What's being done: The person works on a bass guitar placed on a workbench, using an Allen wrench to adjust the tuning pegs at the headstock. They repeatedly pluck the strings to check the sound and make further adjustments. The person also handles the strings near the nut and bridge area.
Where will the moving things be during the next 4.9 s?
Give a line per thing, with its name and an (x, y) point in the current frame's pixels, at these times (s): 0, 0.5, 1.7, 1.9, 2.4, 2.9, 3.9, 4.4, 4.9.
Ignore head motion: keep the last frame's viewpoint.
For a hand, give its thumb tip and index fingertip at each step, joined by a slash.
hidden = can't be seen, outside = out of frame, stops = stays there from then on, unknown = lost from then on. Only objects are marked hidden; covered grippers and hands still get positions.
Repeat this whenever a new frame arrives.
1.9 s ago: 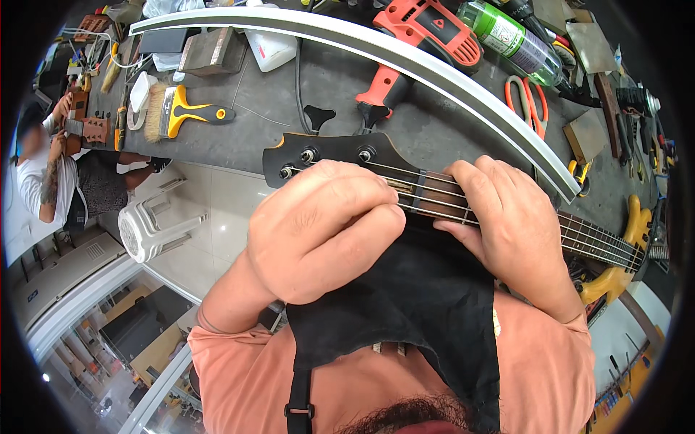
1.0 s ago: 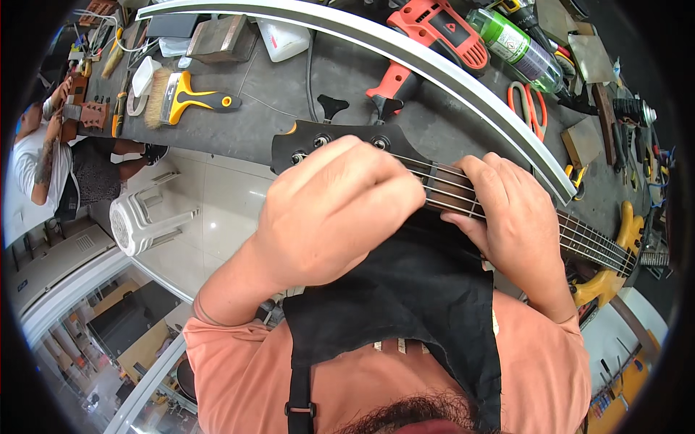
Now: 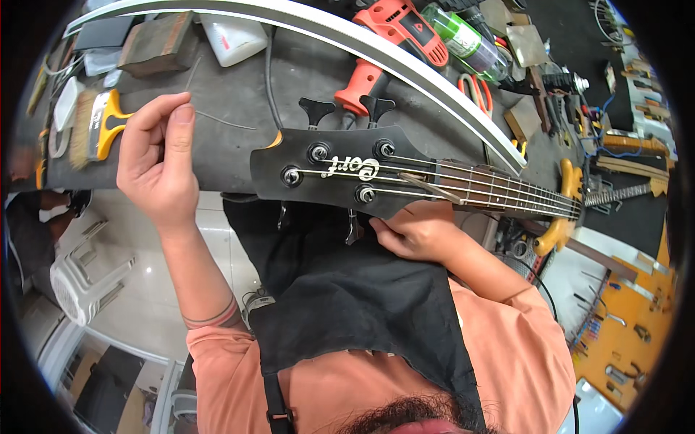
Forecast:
left hand: (179, 112)/(174, 93) (181, 142)/(172, 160) (180, 154)/(168, 176) (179, 154)/(167, 177) (160, 160)/(152, 169) unknown
right hand: (375, 225)/(394, 227) (382, 230)/(379, 222) (408, 243)/(417, 240) (406, 244)/(416, 240) (363, 241)/(354, 220) (345, 203)/(360, 200) (358, 220)/(365, 213) (362, 219)/(376, 217) (359, 263)/(379, 250)

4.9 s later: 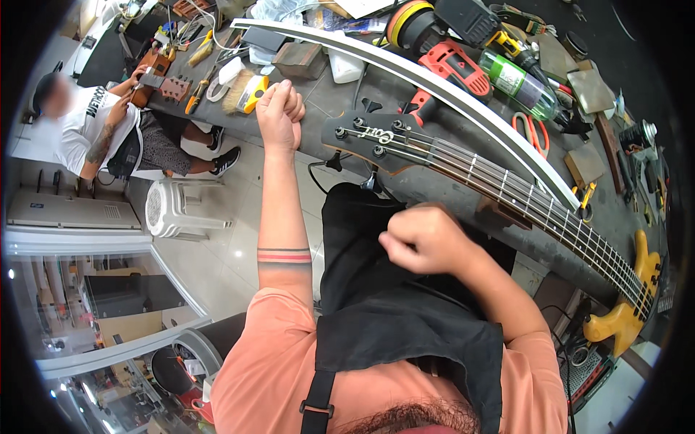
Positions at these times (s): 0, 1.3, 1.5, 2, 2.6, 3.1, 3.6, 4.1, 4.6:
left hand: (284, 81)/(282, 104) (285, 80)/(282, 104) (283, 81)/(281, 105) (272, 84)/(271, 101) (261, 78)/(266, 93) (262, 77)/(264, 93) (264, 77)/(264, 94) (267, 77)/(269, 96) (271, 79)/(273, 96)
right hand: (384, 241)/(407, 240) (389, 215)/(413, 218) (389, 214)/(413, 219) (376, 215)/(399, 220) (363, 199)/(368, 196) (364, 197)/(370, 196) (367, 195)/(375, 197) (368, 198)/(376, 197) (374, 205)/(386, 207)

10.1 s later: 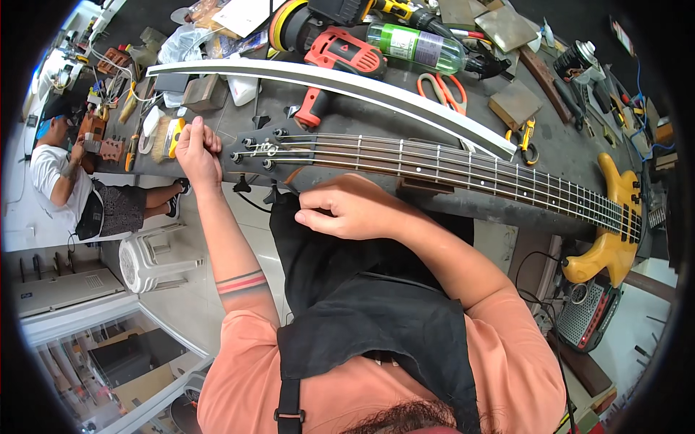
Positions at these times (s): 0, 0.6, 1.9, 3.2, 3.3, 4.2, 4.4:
yellow four-string bass guitar: (478, 174) (478, 174) (478, 174) (488, 164) (485, 163) (480, 166) (480, 166)
left hand: (196, 118)/(200, 138) (194, 119)/(196, 139) (194, 116)/(197, 137) (196, 118)/(199, 137) (196, 118)/(198, 138) (162, 138)/(170, 147) (328, 228)/(344, 204)
right hand: (300, 218)/(322, 214) (298, 218)/(314, 214) (299, 226)/(318, 221) (457, 177)/(462, 144) (452, 176)/(458, 144) (481, 199)/(480, 194) (442, 218)/(457, 195)

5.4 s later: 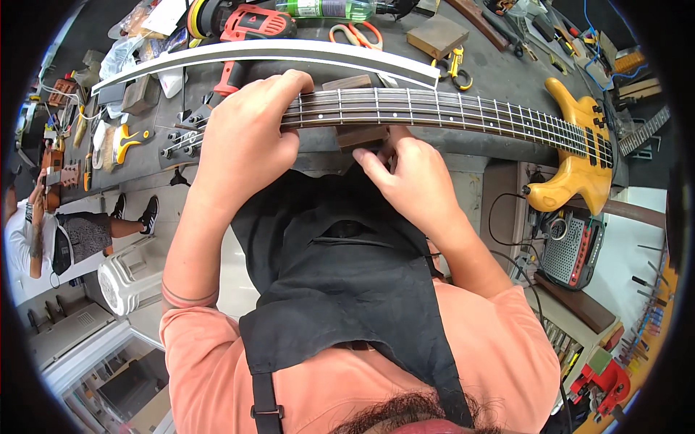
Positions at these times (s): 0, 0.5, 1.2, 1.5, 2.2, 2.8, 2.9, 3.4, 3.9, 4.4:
yellow four-string bass guitar: (418, 109) (398, 109) (415, 116) (422, 120) (431, 126) (431, 125) (432, 124) (435, 128) stops
wooden neck rest block: (356, 122) (352, 125) (356, 87) stops
left hand: (279, 123)/(305, 88) (285, 125)/(310, 90) (212, 131)/(210, 117) (219, 138)/(211, 124) (224, 142)/(214, 134) (224, 147)/(212, 126) (218, 135)/(211, 125) (210, 118)/(213, 116) (210, 105)/(213, 116) (212, 116)/(212, 117)
right hand: (363, 155)/(383, 149) (377, 157)/(394, 161) (283, 135)/(273, 105) (293, 127)/(287, 111) (298, 127)/(290, 114) (296, 128)/(288, 113) (298, 128)/(289, 113) (299, 134)/(291, 115) (296, 124)/(292, 116) (298, 129)/(291, 115)

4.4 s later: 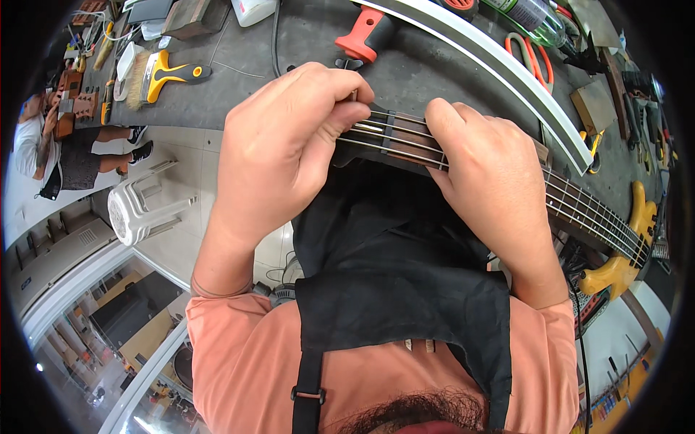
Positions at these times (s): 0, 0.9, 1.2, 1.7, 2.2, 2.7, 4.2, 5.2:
yellow four-string bass guitar: (554, 193) (554, 166) stops
left hand: (348, 98)/(350, 100) (301, 126)/(303, 78) (448, 198)/(504, 155) (462, 174)/(522, 129) (449, 172)/(507, 135) (450, 174)/(508, 135) (449, 181)/(513, 145) (450, 180)/(517, 145)
right hand: (445, 148)/(450, 134) (431, 183)/(456, 118) (500, 200)/(553, 153) (536, 199)/(586, 172) (572, 236)/(590, 213) (600, 216)/(615, 208) (595, 193)/(601, 200) (607, 222)/(609, 217)

